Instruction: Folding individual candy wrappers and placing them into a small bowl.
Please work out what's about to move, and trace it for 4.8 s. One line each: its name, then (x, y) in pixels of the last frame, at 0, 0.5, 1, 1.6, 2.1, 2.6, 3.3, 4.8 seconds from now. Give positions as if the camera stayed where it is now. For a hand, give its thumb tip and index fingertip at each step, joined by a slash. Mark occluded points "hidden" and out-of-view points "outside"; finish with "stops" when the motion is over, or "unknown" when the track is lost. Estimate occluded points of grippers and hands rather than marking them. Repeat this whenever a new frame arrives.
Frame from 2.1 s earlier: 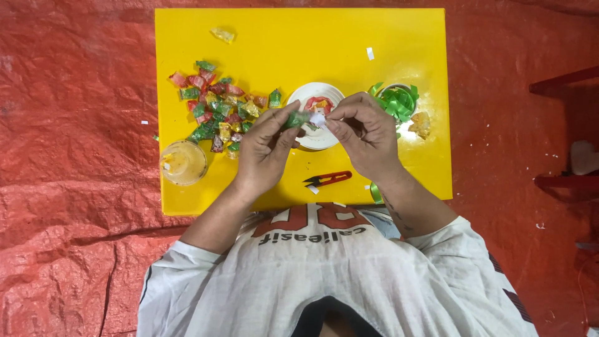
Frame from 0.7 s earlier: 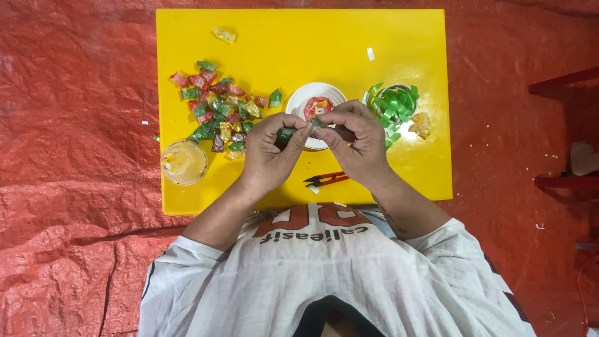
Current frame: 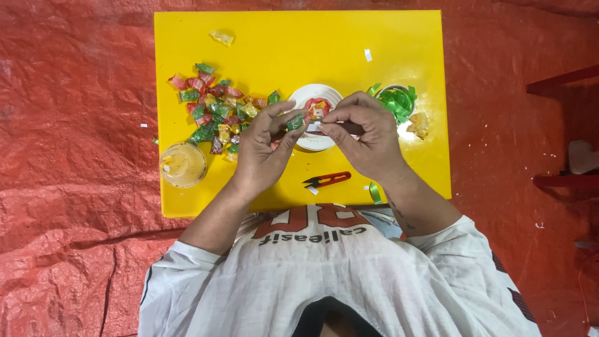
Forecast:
left hand: (298, 130)/(293, 100) (298, 129)/(299, 108) (282, 116)/(290, 99) (293, 131)/(288, 100) (301, 131)/(296, 98) (304, 132)/(300, 115) (300, 131)/(301, 110) (306, 132)/(301, 119)

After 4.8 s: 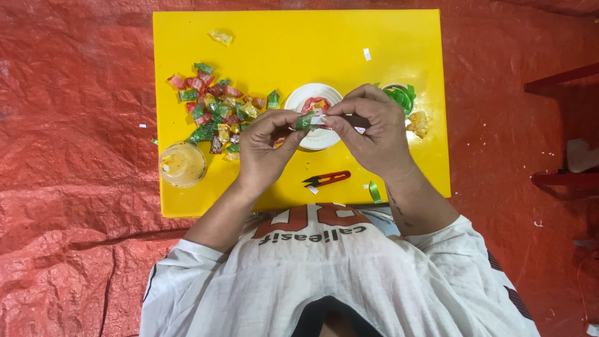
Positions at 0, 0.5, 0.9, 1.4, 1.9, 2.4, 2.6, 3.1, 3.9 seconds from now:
roll of white double-sided tape: (349, 122) (343, 123) (343, 123) (344, 123) (341, 126) stops
left hand: (306, 132)/(300, 118) (304, 131)/(303, 117) (304, 133)/(304, 119) (310, 139)/(305, 122) (305, 128)/(305, 123) (303, 129)/(306, 126) (303, 129)/(305, 126) (300, 132)/(303, 131) (302, 125)/(306, 124)
right hand: (327, 116)/(327, 114) (320, 120)/(319, 117) (319, 120)/(319, 117) (319, 121)/(319, 117) (319, 120)/(317, 116) (319, 124)/(314, 114) (321, 124)/(316, 119) (320, 126)/(314, 124) (320, 123)/(311, 117)

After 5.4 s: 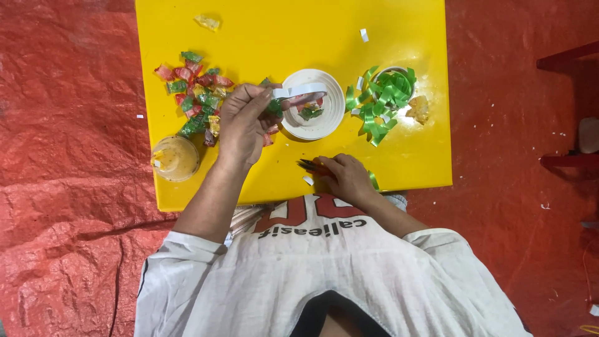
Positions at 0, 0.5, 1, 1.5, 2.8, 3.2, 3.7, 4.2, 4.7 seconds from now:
green wrapped candy: (274, 106) (286, 108) (299, 118) (307, 121) (320, 137) (286, 99) (292, 99) (292, 109) (298, 116)
roll of white double-sided tape: (304, 95) (319, 95) (330, 100) (337, 106) (358, 132) (370, 133) (354, 144) stops
red thread snips: (316, 168) (323, 144) (316, 135) (319, 137) (378, 134) (365, 157) (339, 181) stops
left hand: (269, 91)/(269, 95) (279, 96)/(280, 100) (294, 103)/(293, 111) (300, 106)/(300, 113) (323, 121)/(322, 127) (271, 95)/(276, 89) (291, 118)/(292, 109) (295, 123)/(275, 95) (296, 123)/(298, 105)
right hand: (323, 176)/(320, 161) (332, 142)/(307, 134) (325, 127)/(298, 139) (328, 129)/(305, 136) (351, 131)/(358, 121) (370, 159)/(367, 151) (341, 132)/(335, 127) (308, 117)/(303, 108) (316, 118)/(308, 109)

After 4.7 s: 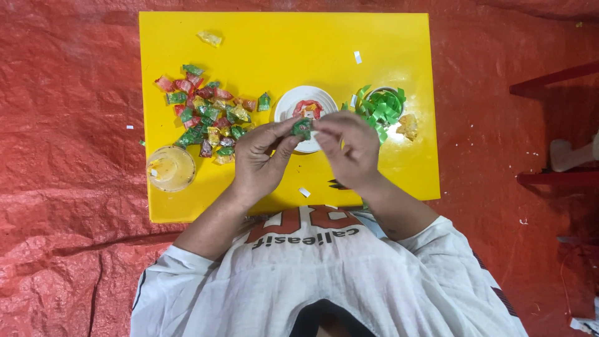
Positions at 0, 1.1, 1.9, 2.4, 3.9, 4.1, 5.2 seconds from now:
green wrapped candy: (301, 129) (306, 132) (298, 126) (299, 129) (293, 120) stops
left hand: (299, 136)/(301, 118) (306, 138)/(307, 123) (290, 129)/(296, 114) (294, 131)/(299, 118) (290, 126)/(292, 110) (290, 125)/(293, 109) (293, 124)/(297, 108)
right hand: (319, 131)/(311, 122) (331, 127)/(317, 118) (311, 128)/(307, 124) (315, 128)/(308, 126) (309, 127)/(301, 128) (310, 125)/(303, 130) (314, 129)/(301, 129)

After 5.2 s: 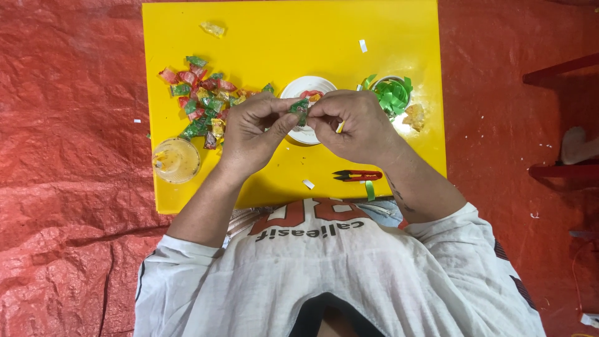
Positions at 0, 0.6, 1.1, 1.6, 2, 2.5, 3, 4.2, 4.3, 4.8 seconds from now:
green wrapped candy: (299, 110) (299, 111) (299, 123) (304, 109) (313, 115) (337, 105) (325, 157) (344, 128) (344, 122) (335, 115)
left hand: (296, 115)/(300, 99) (298, 114)/(302, 104) (294, 123)/(302, 115) (302, 115)/(302, 99) (310, 120)/(305, 114) (311, 120)/(311, 108) (304, 129)/(301, 91) (311, 128)/(304, 87) (318, 128)/(302, 86) (298, 127)/(305, 87)
right hand: (317, 120)/(304, 121) (316, 122)/(304, 120) (305, 127)/(302, 134) (295, 176)/(294, 171) (329, 138)/(326, 129) (339, 107)/(339, 99) (326, 160)/(323, 154) (337, 133)/(338, 121) (337, 128)/(340, 118) (333, 120)/(332, 109)

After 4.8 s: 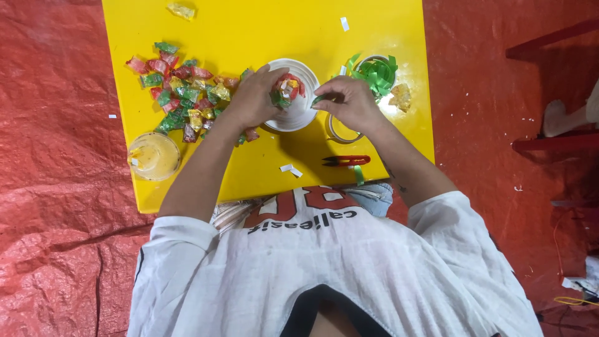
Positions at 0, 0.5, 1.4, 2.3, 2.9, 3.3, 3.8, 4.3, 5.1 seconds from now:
green wrapped candy: (319, 99) (300, 101) (286, 101) stops
right hand: (317, 105)/(315, 94) (302, 103)/(301, 97) (295, 102)/(296, 100) (294, 105)/(293, 104) (301, 102)/(303, 97) (299, 99)/(299, 99) (308, 99)/(307, 95) (305, 96)/(302, 83) (298, 101)/(300, 89)

